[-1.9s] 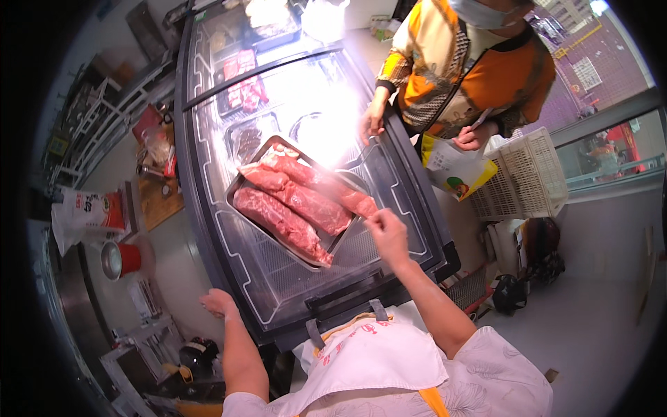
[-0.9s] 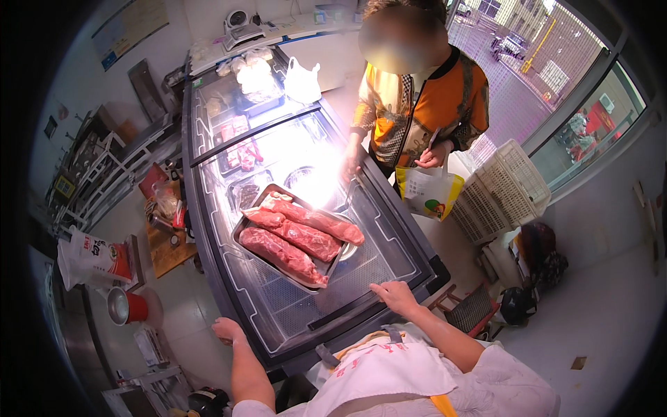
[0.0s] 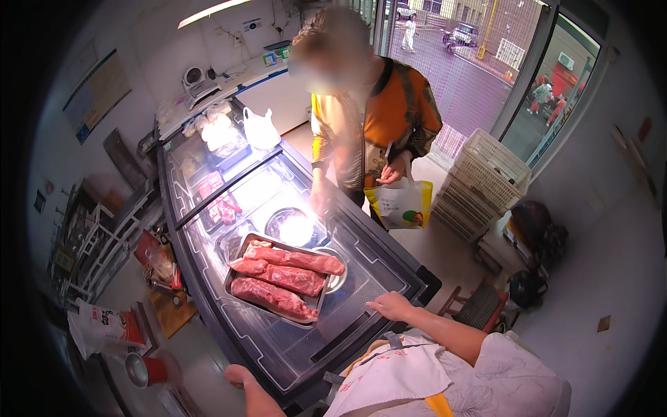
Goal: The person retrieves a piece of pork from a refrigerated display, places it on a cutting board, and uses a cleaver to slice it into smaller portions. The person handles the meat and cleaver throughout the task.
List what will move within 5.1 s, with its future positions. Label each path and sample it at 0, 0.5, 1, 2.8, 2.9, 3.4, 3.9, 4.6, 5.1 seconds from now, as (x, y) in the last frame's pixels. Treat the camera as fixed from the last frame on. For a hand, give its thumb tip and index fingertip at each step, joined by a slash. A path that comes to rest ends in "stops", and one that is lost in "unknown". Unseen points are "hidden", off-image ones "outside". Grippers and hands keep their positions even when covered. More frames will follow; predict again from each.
left hand: (228, 369)/(234, 371) (231, 369)/(236, 372) (230, 371)/(235, 373) (221, 342)/(217, 342) (223, 306)/(216, 301) (240, 264)/(235, 265) (237, 253)/(236, 253) (231, 265)/(231, 267) (230, 264)/(232, 268)
right hand: (367, 305)/(380, 311) (367, 303)/(379, 309) (368, 314)/(381, 320) (324, 306)/(322, 297) (321, 304)/(319, 293) (319, 290)/(314, 287) (317, 275)/(319, 273) (324, 263)/(325, 264) (324, 267)/(325, 268)

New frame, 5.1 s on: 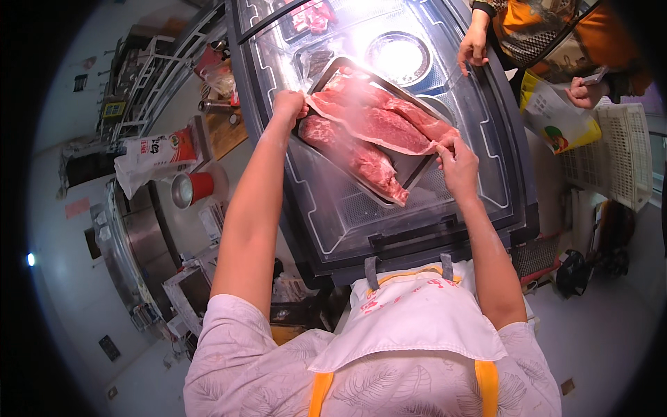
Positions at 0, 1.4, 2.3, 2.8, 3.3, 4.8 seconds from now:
long strip of skin-on pork: (373, 124) (377, 143) (376, 141) (378, 139) (376, 152) (250, 263)
left hand: (306, 91)/(307, 96) (409, 196)/(394, 167) (401, 189)/(389, 160) (428, 225)/(415, 232) (377, 249)/(367, 258) (238, 188)/(247, 180)
right hand: (442, 146)/(442, 147) (443, 168)/(441, 170) (446, 163)/(445, 165) (447, 164)/(444, 164) (448, 164)/(444, 169) (395, 233)/(396, 224)

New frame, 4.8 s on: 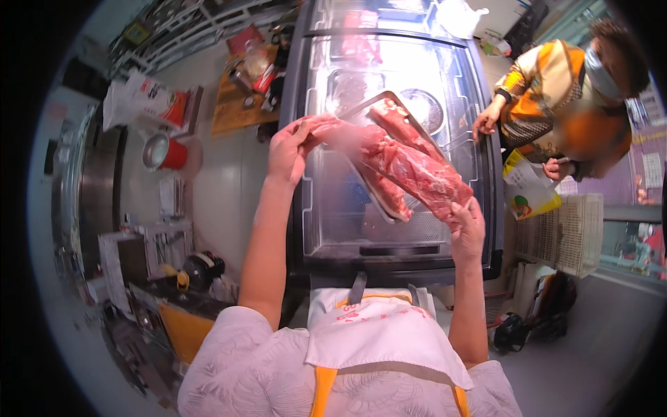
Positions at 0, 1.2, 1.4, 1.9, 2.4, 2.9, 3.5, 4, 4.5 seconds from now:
long strip of skin-on pork: (394, 162) (238, 386) (230, 385) (229, 367) (224, 362) (228, 343) (234, 353) (226, 355) (218, 345)
steel cleaver: hidden hidden hidden hidden hidden hidden (152, 329) (154, 315) (149, 312)
left hand: (312, 121)/(322, 119) (256, 412)/(255, 408) (261, 410)/(261, 408) (257, 384)/(254, 386) (243, 376)/(238, 378) (249, 330)/(254, 328) (230, 343)/(236, 341) (220, 347)/(225, 344) (219, 331)/(224, 332)
right hand: (456, 206)/(456, 200) (213, 348)/(216, 347) (203, 359)/(206, 357) (211, 353)/(214, 352) (208, 350)/(215, 351) (218, 361)/(219, 354) (195, 354)/(195, 360) (154, 301)/(153, 305) (143, 293)/(144, 293)

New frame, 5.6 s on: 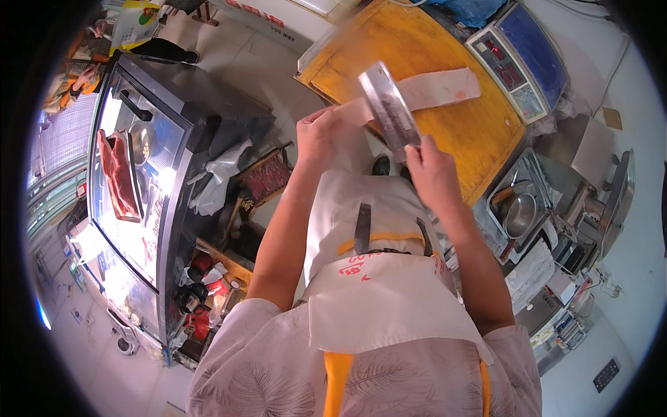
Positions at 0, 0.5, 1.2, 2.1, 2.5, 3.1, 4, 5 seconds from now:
long strip of skin-on pork: (415, 94) (391, 105) (436, 97) (452, 92) (475, 90) (483, 81) (491, 91) (496, 85)
steel cleaver: (391, 109) (427, 97) (424, 126) (501, 102) (538, 110) (547, 100) (552, 118) (562, 128)
left hand: (334, 111)/(344, 108) (338, 136)/(342, 129) (346, 122)/(353, 119) (394, 103)/(384, 81) (445, 110)/(449, 77) (442, 106)/(450, 75) (457, 109)/(460, 80) (465, 104)/(458, 71)
right hand: (412, 148)/(426, 152) (448, 144)/(451, 140) (439, 164)/(448, 170) (494, 137)/(499, 142) (525, 136)/(526, 142) (539, 122)/(538, 125) (544, 133)/(538, 142) (543, 144)/(542, 147)

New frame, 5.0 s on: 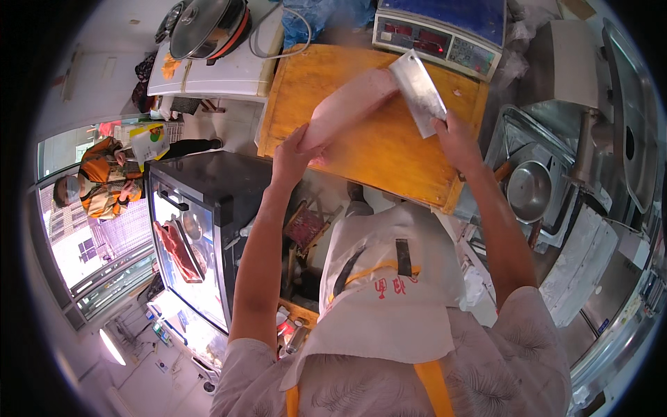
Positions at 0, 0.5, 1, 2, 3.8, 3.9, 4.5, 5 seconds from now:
long strip of skin-on pork: (348, 106) (329, 106) (330, 104) (338, 388) stops
steel cleaver: (420, 95) (418, 78) (451, 180) (452, 209) (377, 291) (378, 294) (365, 298) (432, 168)
left hand: (319, 147)/(306, 125) (306, 148)/(295, 125) (309, 140)/(299, 121) (324, 180)/(321, 164) (375, 384)/(375, 380) (373, 383)/(374, 380) (362, 371)/(364, 371) (305, 353)/(299, 348)
right hand: (428, 121)/(439, 122) (409, 95)/(417, 103) (410, 199)/(407, 210) (426, 248)/(423, 258) (355, 385)/(359, 383) (354, 385)/(358, 385) (328, 382)/(332, 383) (392, 325)/(395, 315)

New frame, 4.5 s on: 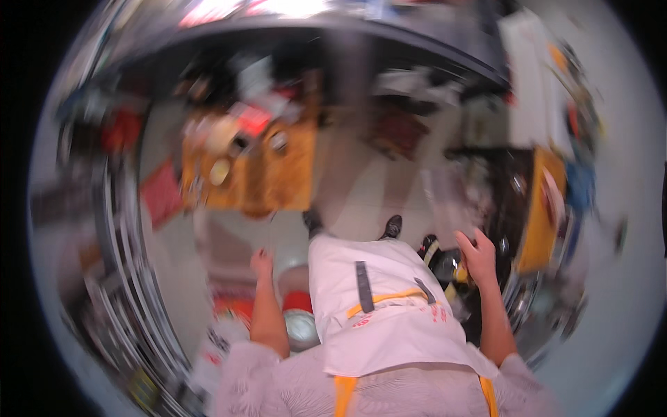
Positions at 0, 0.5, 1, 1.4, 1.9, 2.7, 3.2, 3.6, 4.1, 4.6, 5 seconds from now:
long strip of skin-on pork: (560, 264) (560, 264) (560, 264) (571, 176) (573, 175) (581, 183) (588, 187) (596, 197) (590, 204) stops
steel cleaver: (448, 205) (542, 228) (536, 229) (535, 235) (533, 243) stops
left hand: (272, 248)/(268, 251) (492, 169)/(494, 155) (597, 183)/(604, 177) (599, 168)/(603, 165) (605, 158)/(602, 152) (598, 171)/(593, 166) (597, 171)/(594, 169) (603, 184)/(600, 184) (593, 205)/(590, 206) (590, 204)/(583, 206) (591, 194)/(583, 201)
right hand: (460, 235)/(464, 245) (580, 258)/(584, 256) (584, 243)/(589, 242) (596, 196)/(601, 186) (601, 198)/(594, 195) (593, 207)/(587, 208) (594, 209)/(589, 209) (597, 223)/(590, 225) (614, 230)/(609, 227) (641, 251)/(638, 251) (601, 245)/(593, 251)

